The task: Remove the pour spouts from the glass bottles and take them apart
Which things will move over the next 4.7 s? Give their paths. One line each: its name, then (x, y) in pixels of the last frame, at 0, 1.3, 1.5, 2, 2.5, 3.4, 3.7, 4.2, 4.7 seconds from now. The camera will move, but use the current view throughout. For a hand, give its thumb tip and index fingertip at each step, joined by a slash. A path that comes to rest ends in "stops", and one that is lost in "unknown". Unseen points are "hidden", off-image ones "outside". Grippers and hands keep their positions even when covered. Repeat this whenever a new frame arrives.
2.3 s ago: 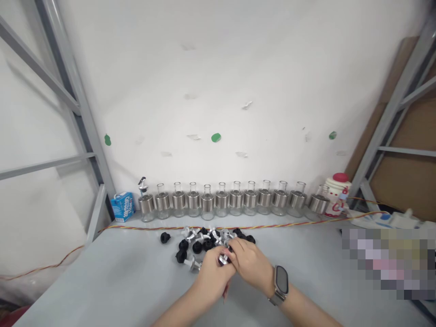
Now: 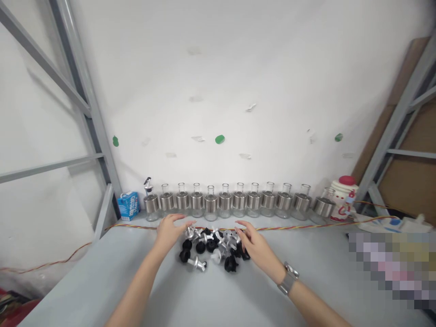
glass bottle with steel sleeve: (151, 205) (156, 203) (157, 202) (199, 230) (203, 233) (204, 232) (204, 231) (203, 232) (197, 228)
silver pour spout with flip cap: (148, 185) (141, 181) (140, 180) (237, 250) (232, 261) (237, 256) (235, 258) (237, 257) (230, 250)
black rubber stopper: hidden hidden hidden (225, 248) (225, 258) (228, 252) (227, 255) (228, 254) (224, 247)
right hand: (239, 229)/(236, 223) (234, 241)/(226, 231) (233, 240)/(227, 230) (239, 228)/(227, 237) (224, 274)/(226, 276) (225, 262)/(229, 265) (223, 264)/(226, 260) (227, 265)/(230, 267) (226, 257)/(223, 243)

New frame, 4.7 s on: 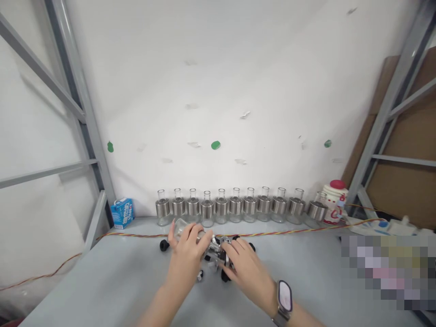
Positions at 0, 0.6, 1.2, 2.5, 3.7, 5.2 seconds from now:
glass bottle with steel sleeve: (193, 236) (194, 233) (194, 231) hidden (148, 212) (148, 212)
right hand: (223, 265)/(221, 251) (225, 258)/(221, 244) (219, 265)/(223, 270) (223, 263)/(221, 249) (222, 260)/(220, 239) (220, 257)/(226, 262)

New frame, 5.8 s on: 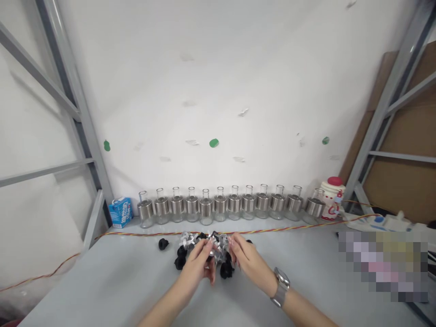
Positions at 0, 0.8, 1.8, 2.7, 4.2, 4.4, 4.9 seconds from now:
silver pour spout with flip cap: (215, 245) (222, 254) (222, 253) (206, 243) (217, 261) (225, 267) (205, 244)
black rubber stopper: hidden hidden hidden (202, 253) hidden (220, 275) (202, 253)
thin black spout lever: hidden hidden hidden hidden (224, 252) (242, 229) (276, 236)
left hand: (213, 241)/(217, 248) (218, 245)/(222, 259) (218, 246)/(221, 264) (202, 228)/(210, 245) (224, 262)/(221, 261) (232, 264)/(226, 267) (215, 241)/(209, 247)
right hand: (230, 240)/(231, 253) (228, 249)/(226, 259) (228, 251)/(224, 259) (229, 237)/(228, 246) (221, 256)/(220, 254) (243, 239)/(237, 249) (235, 232)/(236, 247)

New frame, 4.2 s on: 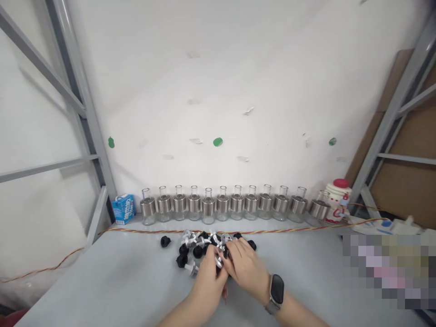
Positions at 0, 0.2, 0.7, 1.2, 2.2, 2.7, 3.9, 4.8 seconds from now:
silver pour spout with flip cap: (219, 260) (228, 267) (208, 243) (207, 241) (231, 261) (229, 256) hidden (236, 244)
black rubber stopper: hidden (223, 274) (204, 252) (206, 251) (224, 261) (223, 257) (217, 251) (203, 241)
thin black spout lever: (226, 252) (245, 229) (280, 237) hidden hidden hidden hidden hidden
left hand: (227, 261)/(224, 261) (235, 263)/(229, 266) (218, 240)/(212, 246) (218, 242)/(212, 239) (228, 265)/(222, 262) (225, 254)/(225, 267) (218, 240)/(217, 260) (203, 231)/(200, 252)
right hand: (224, 256)/(223, 253) (247, 239)/(241, 248) (238, 232)/(238, 247) (257, 222)/(256, 224) (222, 246)/(228, 266) (231, 239)/(230, 261) unknown

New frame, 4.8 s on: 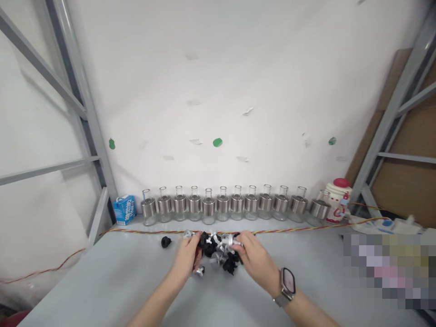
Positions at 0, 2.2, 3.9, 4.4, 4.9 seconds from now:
glass bottle with steel sleeve: (318, 210) (317, 196) (150, 222) (152, 229) (152, 229)
black rubber stopper: hidden (250, 256) (250, 256) (252, 247) (252, 243)
left hand: (203, 231)/(200, 253) (210, 272)/(204, 228) (164, 218)/(139, 216) (228, 273)/(233, 255) (213, 258)/(219, 253)
right hand: (235, 245)/(235, 250) (319, 191)/(311, 186) (253, 248)/(246, 247) (250, 256)/(250, 248) (245, 237)/(249, 235)

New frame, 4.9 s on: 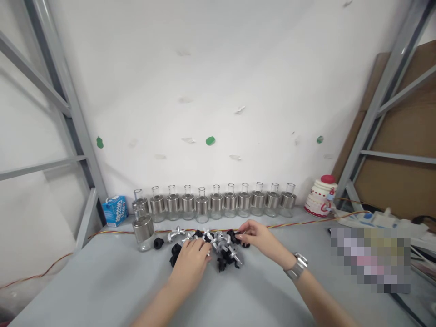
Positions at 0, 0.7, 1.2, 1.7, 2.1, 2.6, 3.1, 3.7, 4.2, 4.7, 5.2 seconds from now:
silver pour spout: (208, 254) (206, 244) (208, 242) (214, 238) (215, 237) (213, 241) (208, 240) (217, 253) (219, 252) (218, 253) (219, 256)
black rubber stopper: (244, 240) (214, 246) (214, 247) (218, 239) (218, 243) (215, 246) (211, 245) (219, 261) stops
left hand: (206, 256)/(212, 251) (208, 235)/(208, 238) (204, 234)/(210, 234) (215, 248)/(211, 229) (217, 256)/(214, 231) (216, 251)/(215, 235) (206, 240)/(211, 233) (217, 254)/(221, 240) (218, 266)/(223, 246) (222, 266)/(224, 251) (222, 263)/(223, 259)
right hand: (238, 235)/(241, 232) (219, 247)/(218, 242) (218, 253)/(215, 245) (224, 247)/(224, 240) (224, 250)/(226, 242) (222, 253)/(221, 245) (216, 257)/(222, 246) (217, 271)/(226, 260) (221, 270)/(226, 260) (220, 270)/(227, 266) (220, 277)/(227, 266)

